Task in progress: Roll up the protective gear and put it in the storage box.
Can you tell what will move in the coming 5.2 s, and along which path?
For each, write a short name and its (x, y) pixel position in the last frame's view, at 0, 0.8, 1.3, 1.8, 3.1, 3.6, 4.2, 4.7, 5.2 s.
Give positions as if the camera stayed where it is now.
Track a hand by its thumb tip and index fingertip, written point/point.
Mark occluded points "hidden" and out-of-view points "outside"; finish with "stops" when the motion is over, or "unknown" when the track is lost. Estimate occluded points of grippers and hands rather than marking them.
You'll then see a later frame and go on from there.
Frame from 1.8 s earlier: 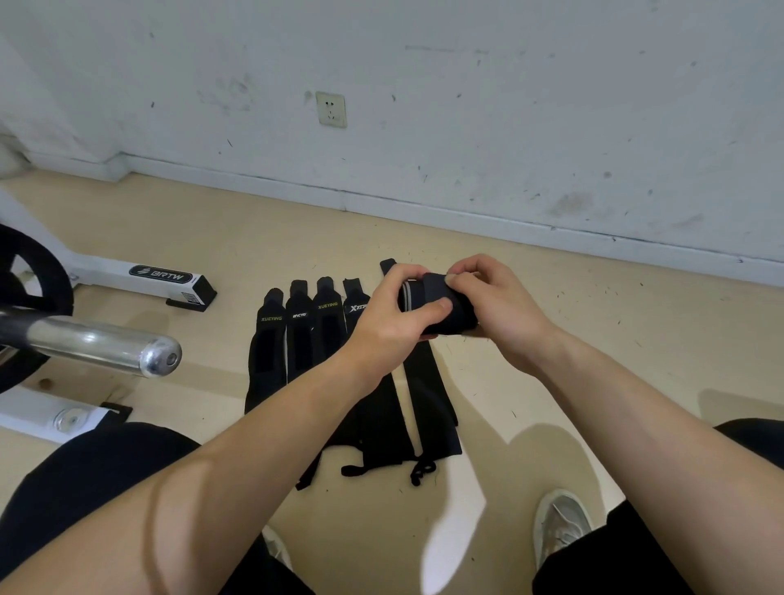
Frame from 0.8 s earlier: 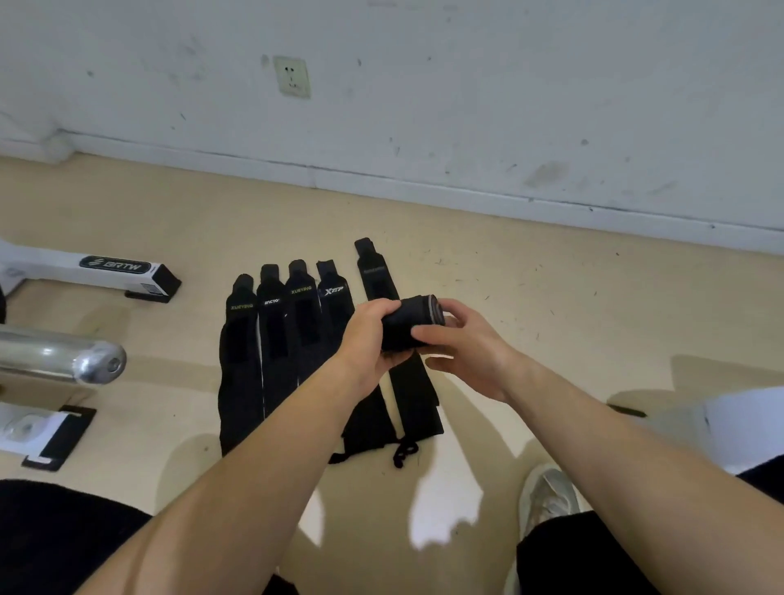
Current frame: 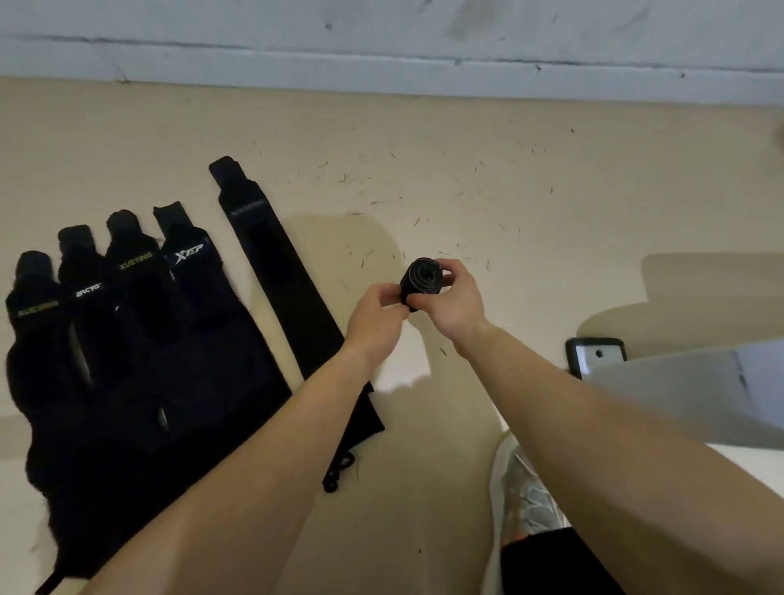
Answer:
black wrist wrap with grey stripes: (298, 307) (298, 307) (301, 305) (294, 303) (298, 315) (301, 323) (248, 267) (247, 426) (352, 329)
left hand: (401, 308)/(403, 290) (362, 347)/(357, 336) (326, 414)/(315, 404) (305, 396)/(314, 390) (309, 410)/(309, 401) (319, 422)/(297, 408) (99, 269)/(111, 201) unknown
right hand: (410, 301)/(427, 269) (411, 338)/(435, 320) (362, 389)/(361, 380) (372, 378)/(360, 386) (361, 413)/(344, 412) (346, 409)/(356, 386) (267, 236)/(191, 180) unknown

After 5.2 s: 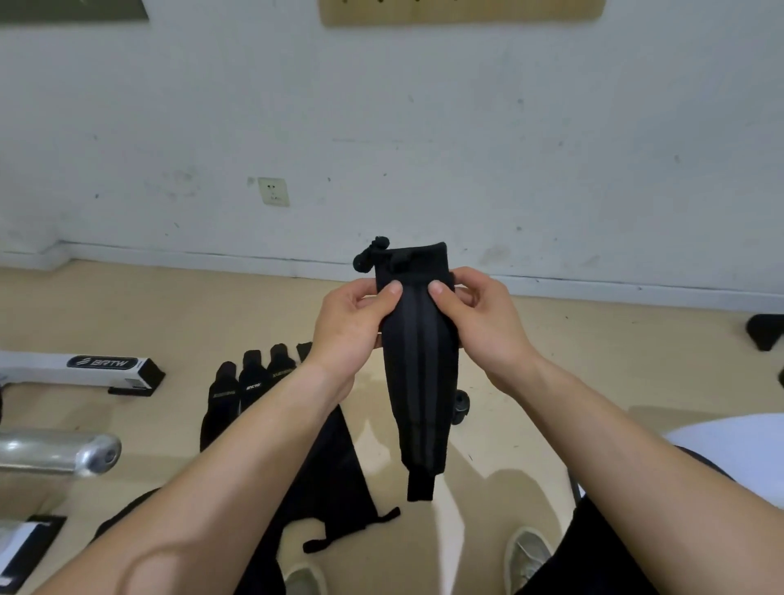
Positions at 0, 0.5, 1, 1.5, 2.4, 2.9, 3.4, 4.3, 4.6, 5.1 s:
black wrist wrap with grey stripes: (420, 374) (494, 382) (491, 347) (501, 341) (478, 329) (470, 342) (482, 329) (477, 350) (463, 343) (469, 349)
left hand: (396, 284)/(407, 291) (478, 261)/(484, 263) (480, 239)/(486, 255) (479, 243)/(451, 222) (447, 243)/(465, 237) (439, 257)/(436, 245) (450, 270)/(452, 256) (453, 287)/(472, 262) (465, 267)/(465, 260) (462, 259)/(465, 257)
right hand: (433, 283)/(425, 284) (516, 257)/(543, 296) (520, 233)/(512, 266) (505, 244)/(494, 250) (481, 256)/(468, 259) (480, 256)/(472, 260) (495, 255)/(483, 263) (482, 270)/(481, 272) (475, 265)/(474, 269) (472, 275)/(473, 264)

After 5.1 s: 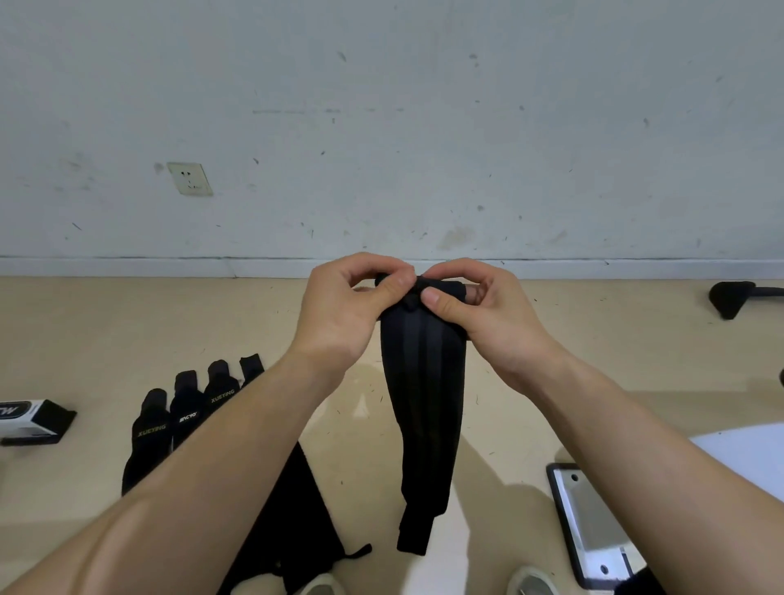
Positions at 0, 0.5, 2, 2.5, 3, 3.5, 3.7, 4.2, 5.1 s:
black wrist wrap with grey stripes: (425, 399) (426, 393) (407, 386) (435, 381) (407, 381) (426, 377) (410, 375) (438, 379) (435, 373)
left hand: (408, 274)/(411, 272) (411, 286)/(414, 271) (413, 299)/(414, 281) (419, 295)/(415, 277) (419, 286)/(420, 283) (414, 300)/(399, 287) (410, 299)/(406, 291) (409, 285)/(409, 292) (436, 286)/(419, 284)
right hand: (423, 295)/(424, 279) (434, 294)/(431, 273) (432, 280)/(427, 286) (431, 293)/(438, 275) (424, 304)/(430, 279) (432, 288)/(430, 276) (435, 295)/(437, 282) (441, 282)/(436, 282) (440, 276)/(431, 288)

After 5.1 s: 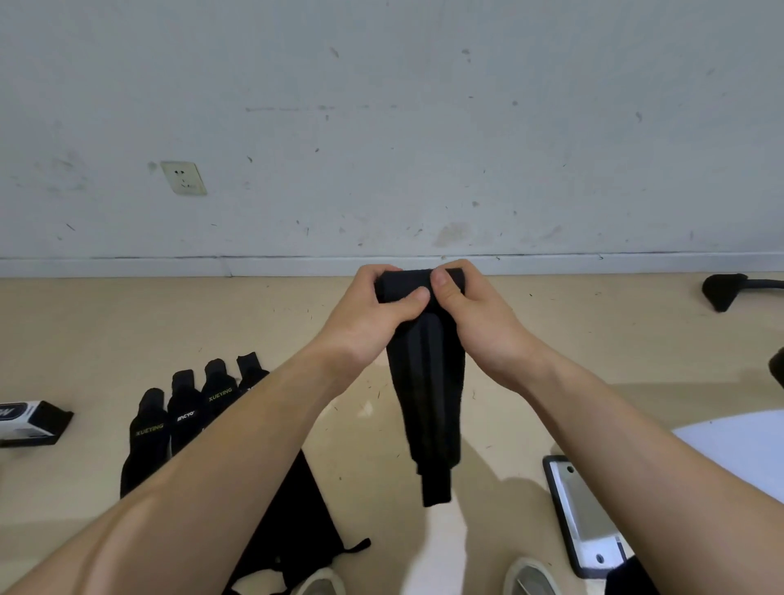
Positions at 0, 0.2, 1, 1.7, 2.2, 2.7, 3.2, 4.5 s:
black wrist wrap with grey stripes: (429, 366) (432, 370) (437, 367) (436, 364) (423, 362) (429, 361) (405, 360) (422, 359)
left hand: (429, 280)/(412, 278) (420, 260)/(432, 299) (428, 278)/(430, 293) (427, 300)/(414, 276) (422, 296)/(420, 275) (426, 293)/(424, 292) (417, 284)/(409, 277) (421, 276)/(410, 281)
right hand: (433, 270)/(425, 282) (428, 283)/(423, 285) (429, 283)/(428, 277) (434, 268)/(428, 269) (429, 264)/(416, 272) (435, 272)/(429, 271) (434, 262)/(420, 277) (432, 271)/(429, 266)

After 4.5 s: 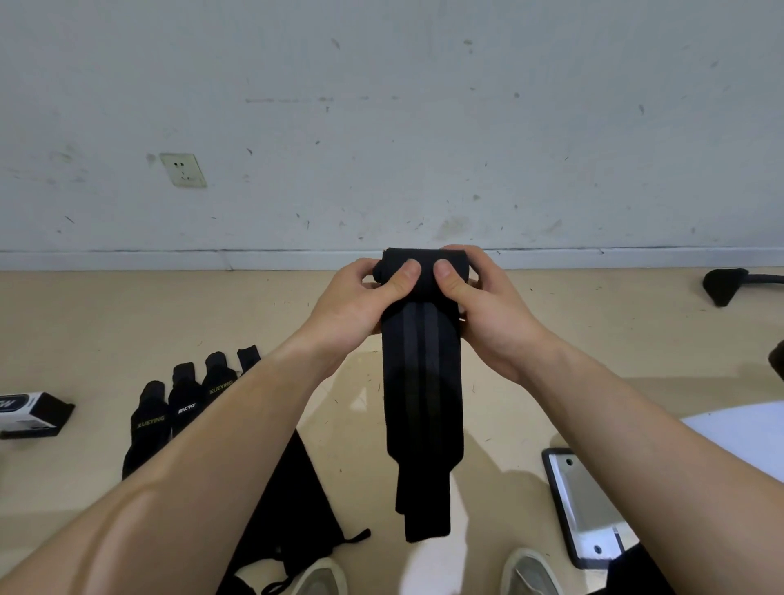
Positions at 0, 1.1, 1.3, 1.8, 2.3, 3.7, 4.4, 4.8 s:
black wrist wrap with grey stripes: (423, 350) (419, 332) (427, 332) (419, 322) (422, 324) (389, 299) (433, 305) (437, 316)
left hand: (422, 266)/(411, 272) (422, 280)/(400, 260) (425, 292)/(399, 253) (417, 272)/(404, 264) (412, 263)/(415, 277) (384, 269)/(369, 248) (431, 297)/(417, 267) (446, 314)/(429, 275)
right hand: (433, 262)/(431, 257) (441, 251)/(422, 265) (439, 254)/(427, 259) (437, 251)/(421, 257) (423, 286)/(428, 254) (421, 310)/(415, 296) (450, 264)/(448, 264) (453, 270)/(456, 270)

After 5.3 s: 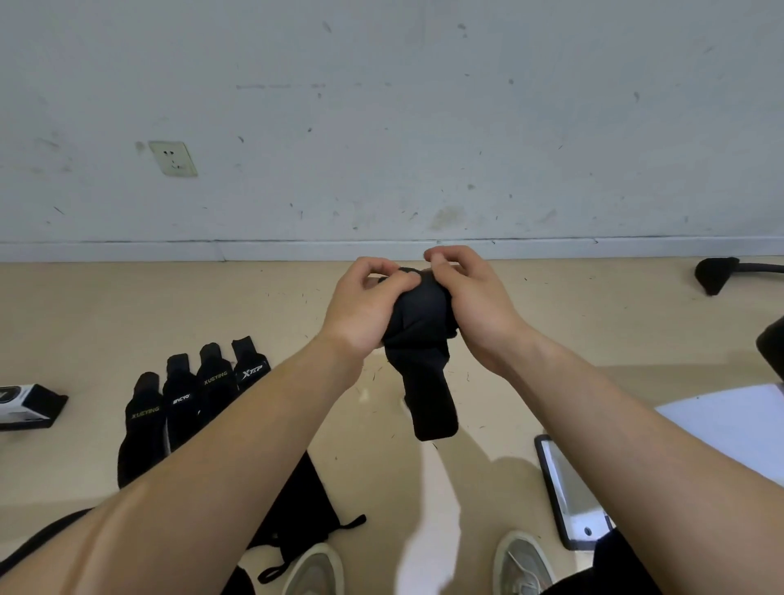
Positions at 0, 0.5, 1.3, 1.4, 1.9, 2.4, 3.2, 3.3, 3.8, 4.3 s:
black wrist wrap with grey stripes: (419, 315) (374, 287) (416, 296) (415, 298) (415, 309) (416, 321) (416, 406) (419, 415) (425, 425) (423, 438)
left hand: (413, 274)/(403, 273) (351, 258)/(357, 272) (401, 264)/(394, 267) (388, 259)/(394, 270) (406, 274)/(397, 283) (410, 293)/(403, 299) (407, 384)/(418, 399) (403, 392)/(417, 408) (412, 434)/(423, 433) (379, 448)/(381, 452)
right hand: (431, 257)/(422, 258) (420, 335)/(410, 300) (423, 268)/(430, 252) (426, 269)/(431, 247) (424, 270)/(414, 271) (434, 291)/(421, 300) (416, 420)/(420, 380) (415, 426)/(425, 391) (414, 431)/(431, 407) (419, 452)/(447, 424)

